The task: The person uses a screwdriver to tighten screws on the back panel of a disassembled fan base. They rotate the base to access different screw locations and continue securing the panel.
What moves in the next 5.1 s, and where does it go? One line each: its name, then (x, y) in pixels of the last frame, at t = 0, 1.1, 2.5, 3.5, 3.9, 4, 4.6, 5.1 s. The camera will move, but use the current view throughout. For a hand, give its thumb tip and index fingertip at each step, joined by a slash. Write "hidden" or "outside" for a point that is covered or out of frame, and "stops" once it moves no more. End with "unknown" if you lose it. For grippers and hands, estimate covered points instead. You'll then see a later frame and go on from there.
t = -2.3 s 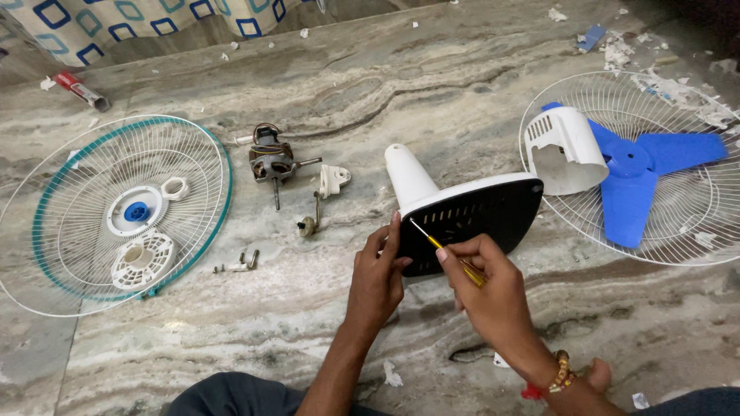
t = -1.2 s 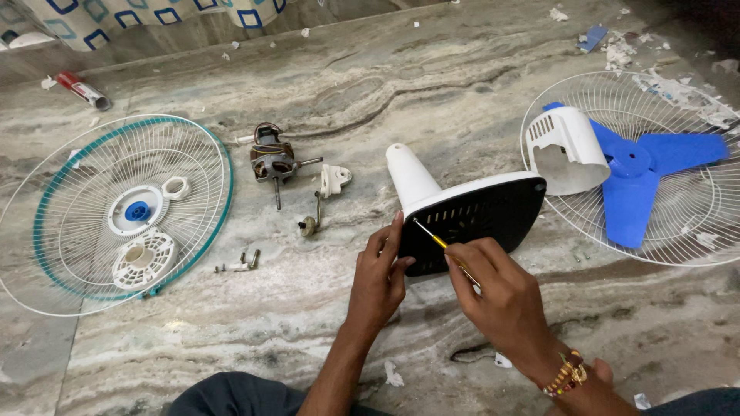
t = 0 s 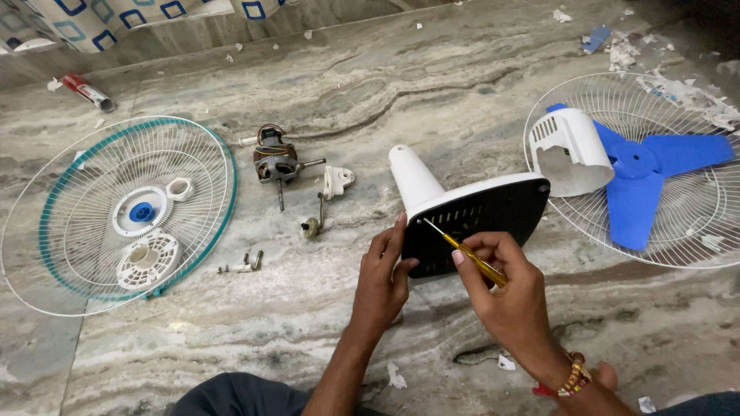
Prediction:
yellow screwdriver: (469, 255) (454, 257) (463, 257) (458, 255) (454, 246) (459, 246) (477, 250) (459, 257)
right hand: (459, 258)/(466, 247) (449, 266)/(455, 254) (452, 261)/(458, 245) (449, 256)/(456, 251) (463, 246)/(462, 255) (471, 242)/(466, 251) (468, 255)/(472, 234) (455, 265)/(458, 246)

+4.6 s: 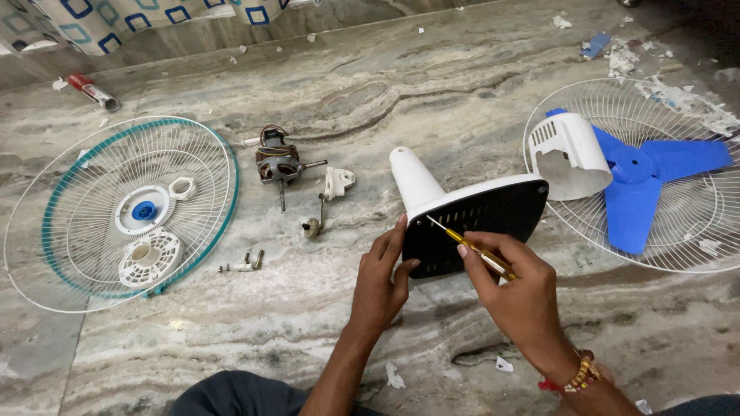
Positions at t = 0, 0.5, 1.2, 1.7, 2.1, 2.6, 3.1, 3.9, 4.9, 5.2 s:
yellow screwdriver: (474, 251) (456, 257) (449, 259) (457, 254) (460, 253) (456, 258) (452, 257) (458, 255) (446, 262) (447, 258)
right hand: (466, 255)/(469, 235) (453, 265)/(456, 246) (448, 267)/(448, 246) (454, 255)/(450, 258) (453, 260)/(459, 247) (448, 264)/(454, 246) (444, 262)/(451, 249) (453, 258)/(458, 252) (439, 268)/(455, 268) (441, 264)/(456, 261)

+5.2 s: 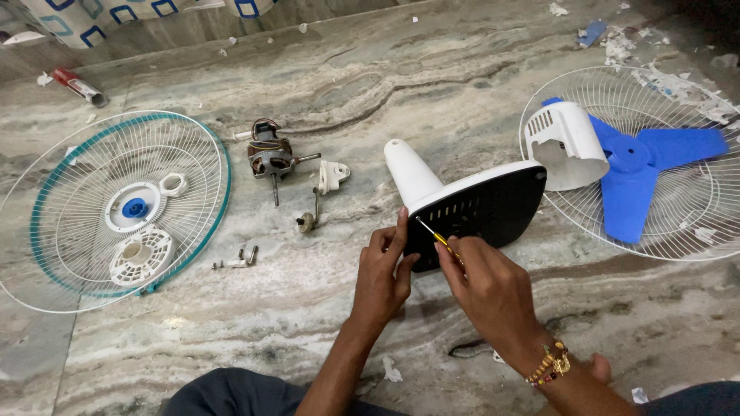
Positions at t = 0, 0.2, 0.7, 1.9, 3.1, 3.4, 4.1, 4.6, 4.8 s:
yellow screwdriver: (447, 248) (449, 247) (445, 246) (457, 250) (449, 247) (442, 240) (466, 247) (457, 249) (458, 249)
right hand: (441, 254)/(456, 252) (441, 249)/(456, 249) (453, 241)/(448, 255) (450, 255)/(460, 241) (442, 248)/(451, 251) (448, 245)/(455, 258) (457, 247)/(466, 245) (449, 253)/(463, 241) (451, 254)/(464, 242)

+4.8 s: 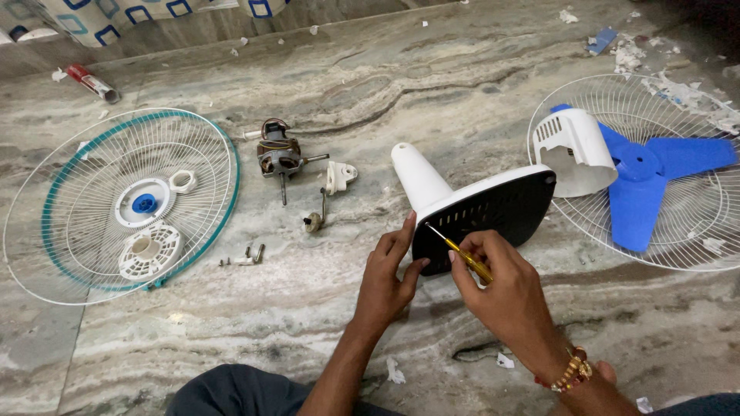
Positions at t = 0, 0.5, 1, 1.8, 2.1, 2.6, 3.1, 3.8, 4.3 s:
yellow screwdriver: (462, 254) (461, 254) (451, 245) (483, 231) (579, 220) (568, 286) (571, 292) stops
left hand: (427, 264)/(413, 212) (426, 264)/(415, 213) (425, 263)/(414, 213) (426, 263)/(410, 213) (423, 267)/(404, 216) (414, 278)/(390, 229) (415, 279)/(393, 232) (423, 261)/(401, 219) (420, 257)/(401, 214)
right hand: (455, 259)/(469, 248) (453, 259)/(468, 258) (450, 249)/(455, 256) (491, 226)/(493, 245) (575, 225)/(585, 226) (552, 272)/(565, 271) (573, 255)/(588, 251) (579, 251)/(582, 246) (591, 259)/(591, 255)

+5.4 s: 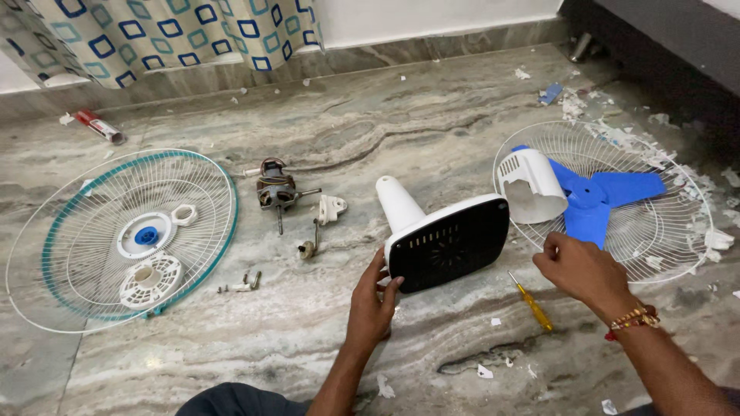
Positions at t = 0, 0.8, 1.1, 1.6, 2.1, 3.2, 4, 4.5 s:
small silver screw: hidden (489, 255) (478, 259) (489, 244) (470, 253) (460, 253) (412, 229) (410, 226)
left hand: (400, 281)/(384, 244) (409, 280)/(387, 241) (411, 279)/(389, 242) (409, 277)/(398, 256) (390, 258)/(366, 234) (410, 262)/(387, 218) (416, 268)/(390, 220) (420, 269)/(393, 219)
right hand: (539, 258)/(551, 257) (493, 260)/(495, 254) (484, 265)/(487, 258) (491, 251)/(493, 248) (475, 258)/(476, 253) (466, 257)/(467, 247) (417, 234)/(420, 224) (416, 231)/(420, 224)

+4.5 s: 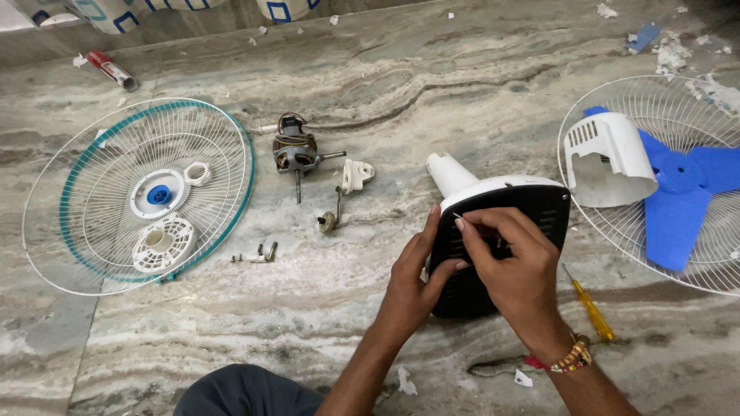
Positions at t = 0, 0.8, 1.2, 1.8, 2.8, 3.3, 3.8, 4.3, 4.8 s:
white fan base with black bottom panel: (493, 237) (502, 240) (501, 245) (506, 247) (497, 245) (496, 240) (493, 234) (498, 222) (498, 220)
yellow screwdriver: (589, 305) (589, 305) (589, 305) (589, 305) (589, 305) (601, 287) (600, 212) (554, 193) (533, 217)
left hand: (464, 266)/(435, 205) (466, 269)/(444, 207) (468, 269)/(447, 210) (463, 264)/(440, 209) (464, 257)/(436, 194) (464, 258)/(436, 193) (445, 232)/(435, 193) (459, 229)/(447, 185) (462, 235)/(443, 181)
right hand: (466, 224)/(471, 215) (464, 230)/(471, 218) (465, 230)/(470, 218) (454, 221)/(462, 227) (594, 305)/(614, 295) (595, 295)/(610, 295) (589, 221)/(603, 204) (540, 206)/(546, 176) (519, 232)/(527, 204)

